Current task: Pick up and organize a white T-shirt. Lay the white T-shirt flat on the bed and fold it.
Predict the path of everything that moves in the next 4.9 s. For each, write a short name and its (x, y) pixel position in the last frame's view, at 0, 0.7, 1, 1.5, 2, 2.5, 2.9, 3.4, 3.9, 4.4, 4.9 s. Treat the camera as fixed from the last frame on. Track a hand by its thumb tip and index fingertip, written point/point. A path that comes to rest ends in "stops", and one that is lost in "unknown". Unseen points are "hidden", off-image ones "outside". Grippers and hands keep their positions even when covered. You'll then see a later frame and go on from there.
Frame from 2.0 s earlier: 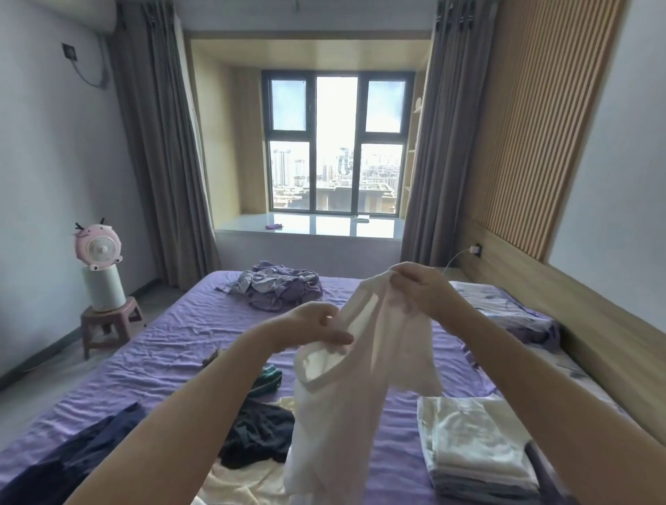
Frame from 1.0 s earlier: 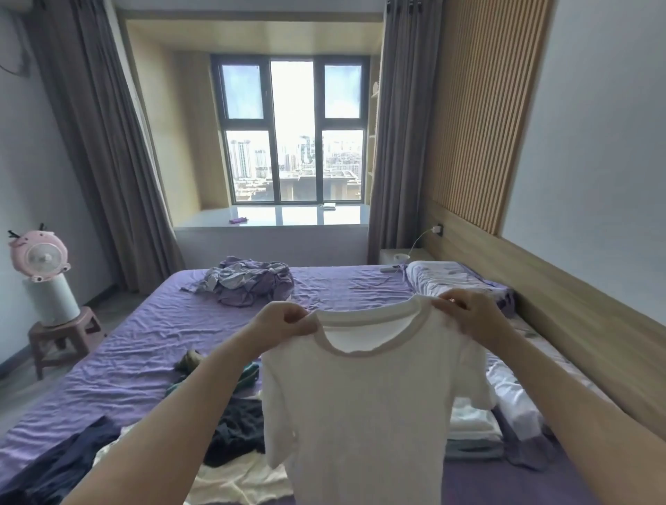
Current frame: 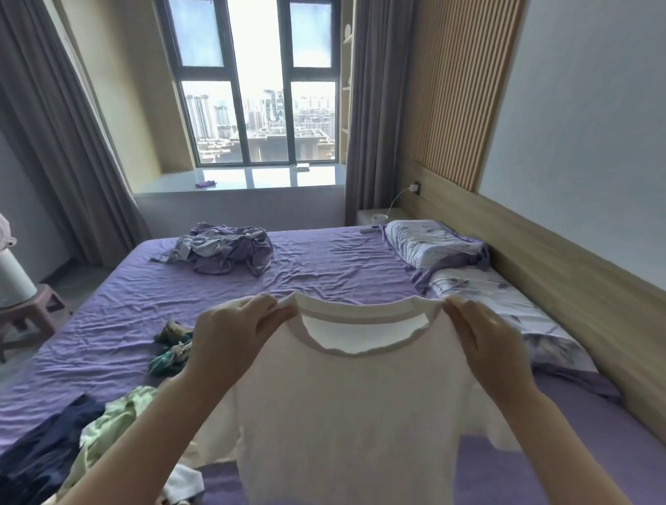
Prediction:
white T-shirt: (352, 422) (354, 435) (351, 432) (350, 436) (348, 438) (349, 436) (358, 439) (360, 443) (354, 448) (358, 444) (372, 427)
left hand: (293, 308)/(262, 323) (316, 384)/(308, 393) (308, 386)/(304, 387) (323, 402)/(327, 397) (357, 430)/(353, 403) (392, 418)/(388, 396) (380, 402)/(384, 389) (396, 395)/(389, 388) (379, 411)/(400, 403) (399, 400)/(397, 401) (421, 375)/(421, 377)
right hand: (451, 311)/(448, 301) (387, 377)/(395, 383) (380, 373)/(381, 378) (368, 401)/(360, 393) (383, 402)/(382, 398) (408, 409)/(408, 405) (407, 424)/(396, 408) (399, 426)/(400, 406) (401, 425)/(404, 415) (409, 432)/(412, 425) (410, 418)/(429, 405)

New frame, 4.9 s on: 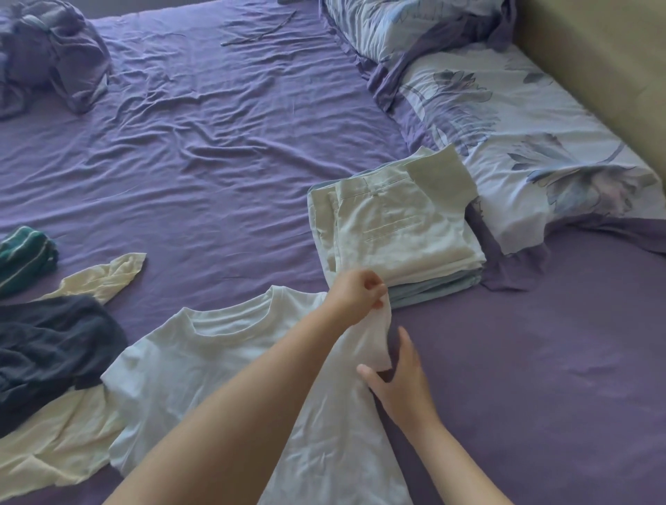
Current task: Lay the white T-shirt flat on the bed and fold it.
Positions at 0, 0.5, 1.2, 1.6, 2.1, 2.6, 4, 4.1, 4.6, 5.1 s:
white T-shirt: (286, 411) (273, 412) (272, 416) (261, 418) (240, 434) (243, 432) (218, 425) (218, 427) (241, 435) (254, 454)
left hand: (383, 286)/(383, 292) (327, 312)/(338, 285) (321, 304)/(319, 307) (292, 330)/(284, 300) (167, 395)/(172, 357) (123, 376)/(122, 366) (84, 404)/(77, 410) (89, 402)/(88, 405) (160, 410)/(171, 392) (191, 427)/(168, 378)
right hand: (361, 366)/(397, 329) (358, 391)/(354, 350) (361, 412)/(348, 382) (330, 393)/(326, 369) (259, 425)/(253, 381) (159, 433)/(161, 392) (123, 418)/(115, 395) (133, 411)/(122, 385) (196, 422)/(189, 384) (207, 434)/(209, 391)

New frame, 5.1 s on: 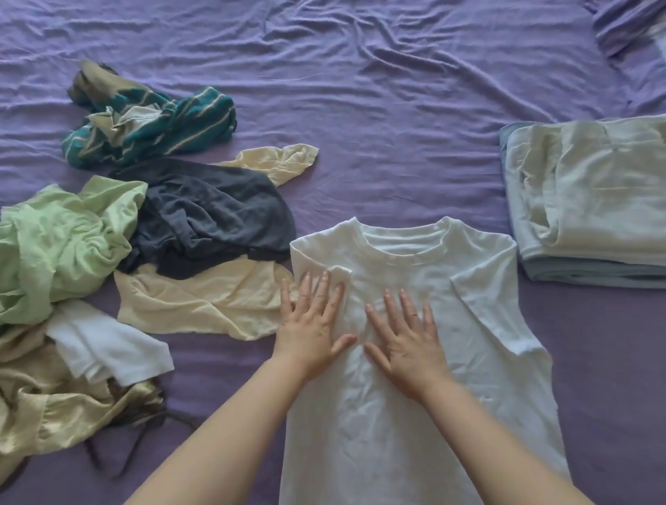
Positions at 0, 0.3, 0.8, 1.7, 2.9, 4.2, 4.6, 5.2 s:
white T-shirt: (416, 375) (413, 393) (421, 409) (421, 419) (422, 405) (420, 329) (415, 304) (402, 302)
left hand: (354, 329)/(338, 277) (377, 444)/(381, 390) outside outside outside (325, 264)/(323, 273) (312, 224)/(317, 223) (399, 274)/(378, 239)
right hand: (365, 341)/(368, 302) (415, 451)/(417, 396) outside outside outside (512, 276)/(507, 280) (509, 250)/(494, 231) (423, 260)/(422, 232)

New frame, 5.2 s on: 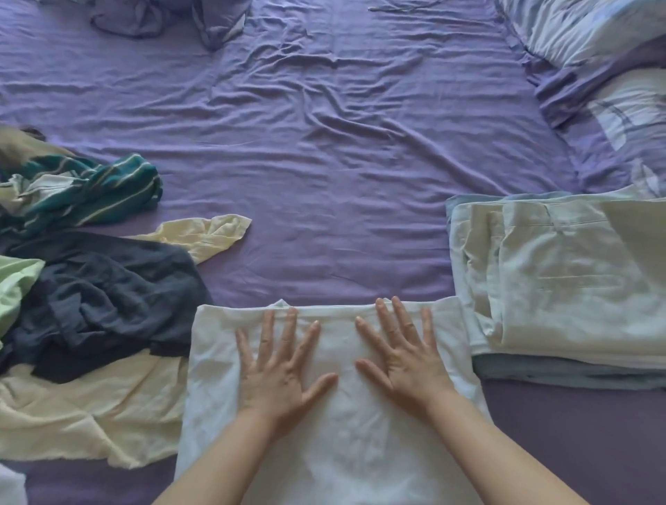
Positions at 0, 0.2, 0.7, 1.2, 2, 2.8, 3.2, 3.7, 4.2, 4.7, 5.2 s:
white T-shirt: (333, 406) (335, 415) (327, 416) (304, 430) (296, 402) (246, 439) (266, 419) (262, 430) (386, 502) outside outside
left hand: (330, 369)/(311, 322) (336, 375)/(317, 322) (415, 502)/(401, 446) (433, 492)/(400, 425) (318, 404)/(307, 401) outside (227, 425)/(183, 396) (229, 415)/(182, 408) (343, 494)/(336, 462) outside outside
right hand: (359, 353)/(361, 315) (375, 369)/(377, 337) (447, 455)/(445, 427) (414, 444)/(408, 389) (358, 383)/(345, 362) (208, 342)/(192, 301) (292, 389)/(330, 334) (316, 392)/(320, 381) (442, 438)/(439, 413) outside outside

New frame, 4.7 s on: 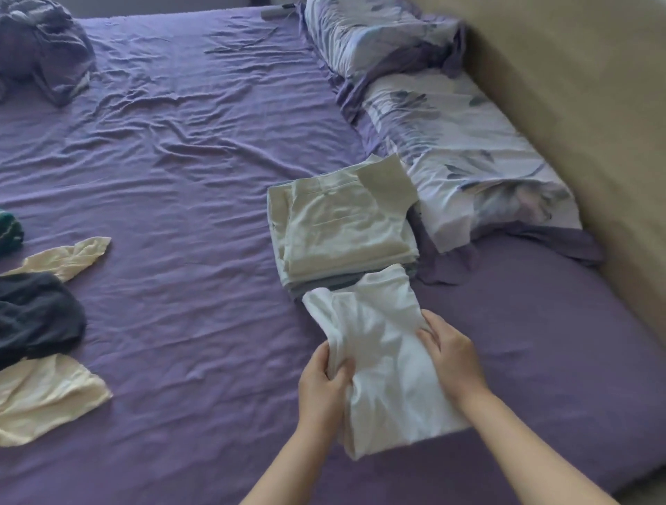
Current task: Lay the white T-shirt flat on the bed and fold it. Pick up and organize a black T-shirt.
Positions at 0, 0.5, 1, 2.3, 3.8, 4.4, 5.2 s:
white T-shirt: (385, 362) (418, 370) (410, 375) (379, 354) stops
left hand: (349, 365)/(348, 345) (392, 390)/(355, 364) (376, 424)/(363, 377) outside unknown
right hand: (419, 331)/(417, 311) (450, 363)/(446, 335) (401, 390)/(401, 354) (17, 374)/(27, 352) unknown

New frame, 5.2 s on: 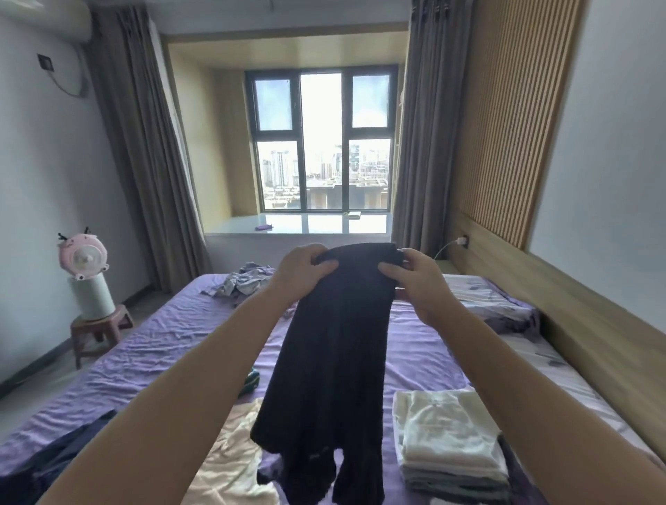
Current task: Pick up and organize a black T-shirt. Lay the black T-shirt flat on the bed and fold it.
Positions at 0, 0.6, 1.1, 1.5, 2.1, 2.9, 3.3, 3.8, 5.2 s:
black T-shirt: (333, 370) (337, 367) (337, 386) (348, 374) (338, 439) (330, 418) (288, 379) (245, 496) outside
left hand: (336, 263)/(335, 264) (319, 276)/(318, 280) (359, 346)/(350, 323) (341, 307)/(346, 312) (318, 287)/(332, 303) (298, 299)/(301, 293) (233, 293)/(235, 288) (189, 366)/(183, 372) (257, 466)/(252, 458)
right hand: (379, 265)/(380, 256) (324, 299)/(333, 289) (345, 275)/(356, 266) (374, 310)/(363, 291) (336, 331)/(327, 320) (327, 380)/(323, 360) (370, 353)/(370, 348) (358, 392)/(367, 394) (354, 452)/(356, 453)

